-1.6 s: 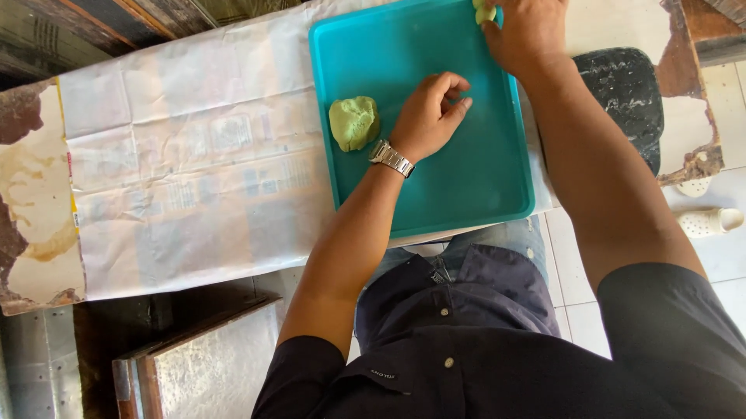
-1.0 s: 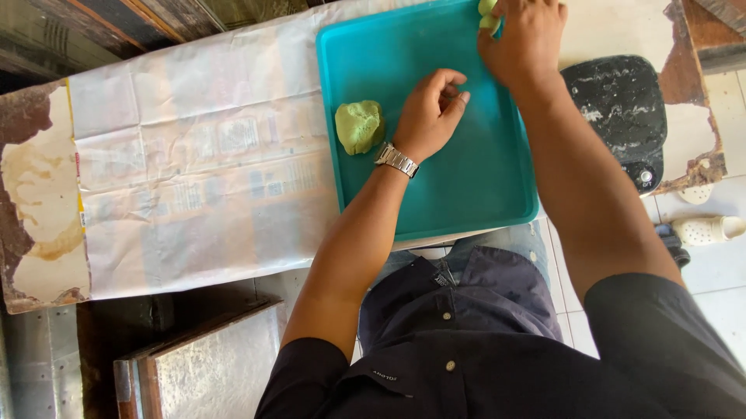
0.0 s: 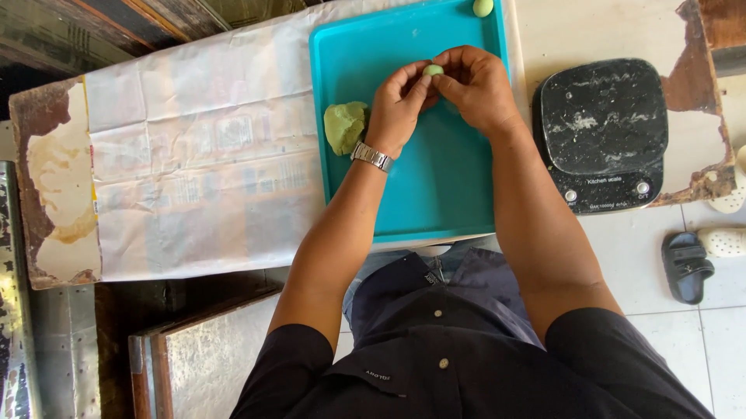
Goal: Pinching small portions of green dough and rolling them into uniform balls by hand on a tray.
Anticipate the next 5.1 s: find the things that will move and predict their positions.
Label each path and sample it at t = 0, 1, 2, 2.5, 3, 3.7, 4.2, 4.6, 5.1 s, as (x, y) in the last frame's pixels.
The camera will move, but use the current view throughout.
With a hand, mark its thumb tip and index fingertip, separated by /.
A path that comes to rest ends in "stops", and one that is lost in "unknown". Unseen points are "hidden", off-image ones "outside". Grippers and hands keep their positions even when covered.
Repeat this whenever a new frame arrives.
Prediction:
small green dough piece: (432, 71) (428, 75) (427, 65) (432, 72) (422, 61) (429, 59) (416, 64) (423, 69) (422, 78)
left hand: (430, 76)/(433, 63) (420, 69)/(419, 57) (418, 69)/(428, 62) (432, 76)/(424, 56) (415, 64)/(426, 64) (415, 68)/(425, 68) (410, 64)/(413, 61) (431, 72)/(432, 62) (406, 62)/(422, 70)
right hand: (432, 75)/(435, 66) (436, 80)/(439, 67) (436, 64)/(447, 57) (436, 60)/(428, 77) (429, 68)/(433, 60) (429, 65)/(432, 54) (430, 66)/(428, 79) (425, 76)/(434, 56) (411, 95)/(416, 56)

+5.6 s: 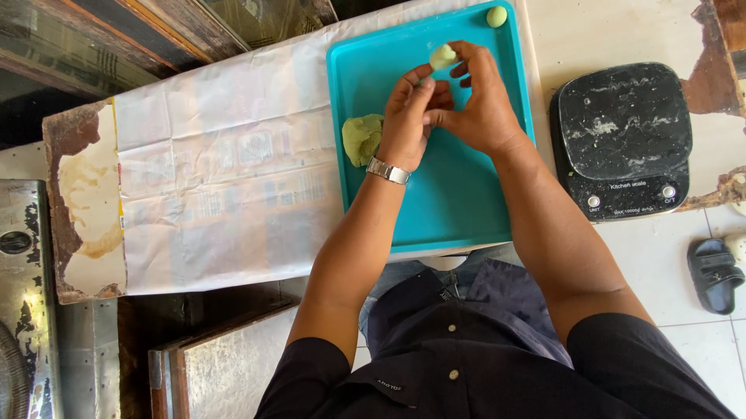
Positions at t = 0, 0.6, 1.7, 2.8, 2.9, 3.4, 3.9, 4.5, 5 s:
small green dough piece: (442, 57) (435, 80) (440, 77) (444, 76) (444, 74) (433, 81) (441, 77) (446, 76) (441, 72)
left hand: (432, 81)/(437, 72) (420, 78)/(431, 75) (431, 82)/(435, 64) (431, 80)/(437, 64) (435, 82)/(442, 68) (428, 80)/(436, 70) (427, 75)/(438, 68) (444, 82)/(433, 57) (438, 80)/(443, 71)
right hand: (423, 104)/(443, 62) (435, 90)/(439, 51) (440, 88)/(432, 80) (441, 81)/(447, 66) (442, 79)/(449, 71) (440, 85)/(442, 80) (442, 82)/(455, 62) (462, 62)/(441, 71) (448, 76)/(452, 54)

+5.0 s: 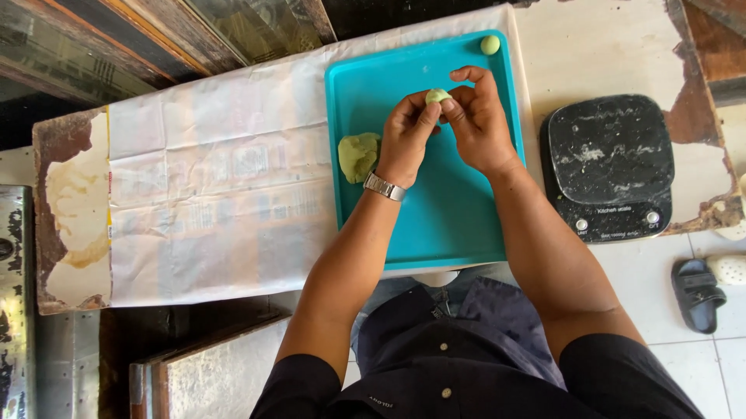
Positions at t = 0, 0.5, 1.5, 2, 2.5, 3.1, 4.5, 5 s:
small green dough piece: (437, 97) (431, 109) (429, 111) (437, 103) (440, 97) (441, 101) (446, 100) (437, 100)
left hand: (435, 104)/(440, 96) (420, 99)/(432, 105) (422, 102)/(427, 99) (432, 105)/(439, 98) (430, 105)/(436, 93) (430, 107)/(439, 93) (433, 106)/(440, 88) (423, 102)/(431, 89)
right hand: (445, 102)/(448, 80) (427, 126)/(425, 86) (418, 132)/(454, 60) (439, 110)/(444, 89) (442, 110)/(449, 90) (444, 110)/(448, 95) (442, 110)/(448, 107) (445, 103)/(448, 89)

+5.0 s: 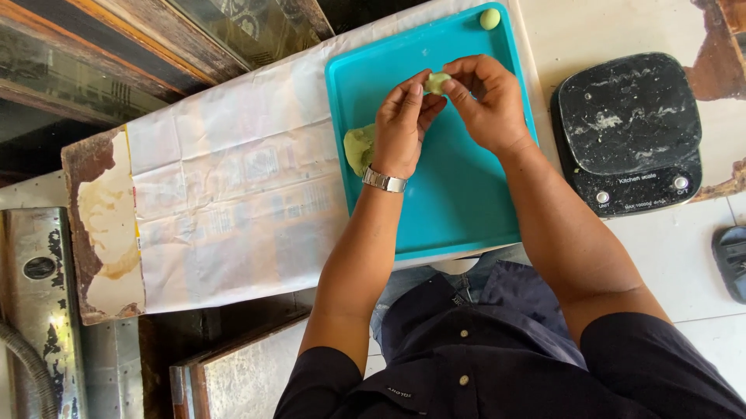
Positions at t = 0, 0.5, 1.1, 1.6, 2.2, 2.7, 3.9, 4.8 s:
small green dough piece: (437, 83) (444, 82) (434, 91) (440, 83) (443, 79) (437, 80) (439, 98) (445, 76)
left hand: (422, 87)/(430, 72) (438, 92)/(439, 78) (437, 96)/(435, 79) (435, 93)/(435, 77) (432, 87)/(434, 89) (426, 87)/(427, 72) (425, 86)/(438, 95) (436, 88)/(439, 79)
right hand: (445, 85)/(447, 70) (445, 83)/(452, 73) (440, 99)/(450, 95) (447, 90)/(443, 71) (446, 88)/(444, 71) (439, 91)/(439, 73) (443, 105)/(434, 73) (449, 79)/(460, 64)

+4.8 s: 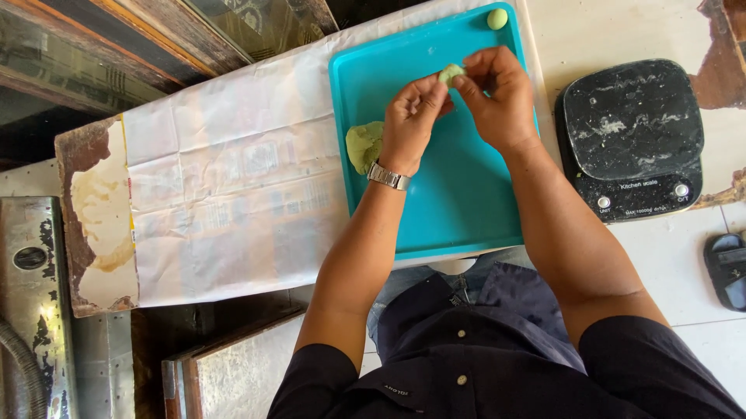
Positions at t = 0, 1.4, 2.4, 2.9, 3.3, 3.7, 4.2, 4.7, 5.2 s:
small green dough piece: (450, 74) (435, 88) (461, 69) (450, 77) (444, 90) (447, 82) (451, 82) (441, 79) (430, 83)
left hand: (440, 86)/(444, 78) (422, 83)/(428, 76) (445, 97)/(423, 55) (442, 89)/(438, 79) (439, 88)/(444, 80) (440, 91)/(443, 69) (449, 93)/(436, 69) (434, 85)/(437, 75) (430, 85)/(432, 72)
right hand: (454, 78)/(466, 63) (429, 117)/(447, 50) (470, 65)/(479, 56) (448, 87)/(451, 64) (456, 82)/(452, 73) (451, 83)/(448, 75) (451, 81)/(459, 51) (453, 80)/(448, 58) (440, 94)/(439, 84)

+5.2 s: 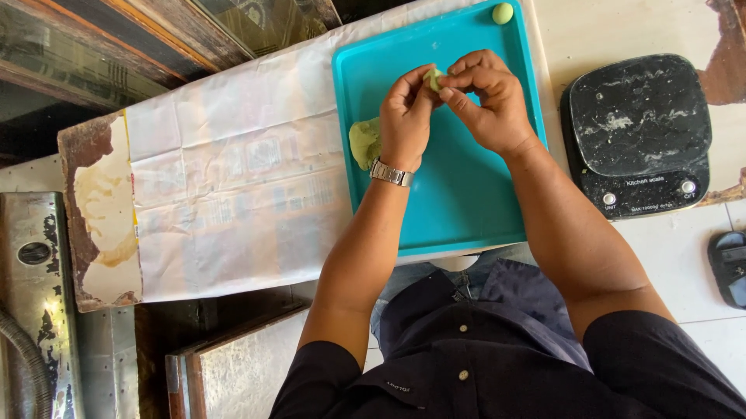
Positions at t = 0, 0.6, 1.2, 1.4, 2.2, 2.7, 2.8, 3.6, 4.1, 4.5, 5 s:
small green dough piece: (435, 79) (440, 90) (458, 79) (451, 84) (450, 75) (445, 85) (444, 87) (451, 85) (447, 74) (446, 85) (442, 93)
left hand: (434, 81)/(437, 68) (426, 78)/(429, 68) (442, 83)/(455, 74) (441, 83)/(452, 73) (445, 87)/(443, 66) (442, 87)/(444, 70) (447, 86)/(443, 75) (431, 81)/(446, 65) (440, 84)/(443, 65) (436, 88)/(445, 68) (422, 77)/(441, 89)
right hand: (445, 90)/(444, 80) (436, 103)/(442, 67) (446, 84)/(470, 61) (459, 76)/(460, 73) (458, 73)/(462, 72) (444, 93)/(461, 71) (441, 97)/(455, 76) (443, 89)/(451, 77) (450, 79)/(455, 65) (443, 92)/(459, 67) (431, 106)/(434, 73)

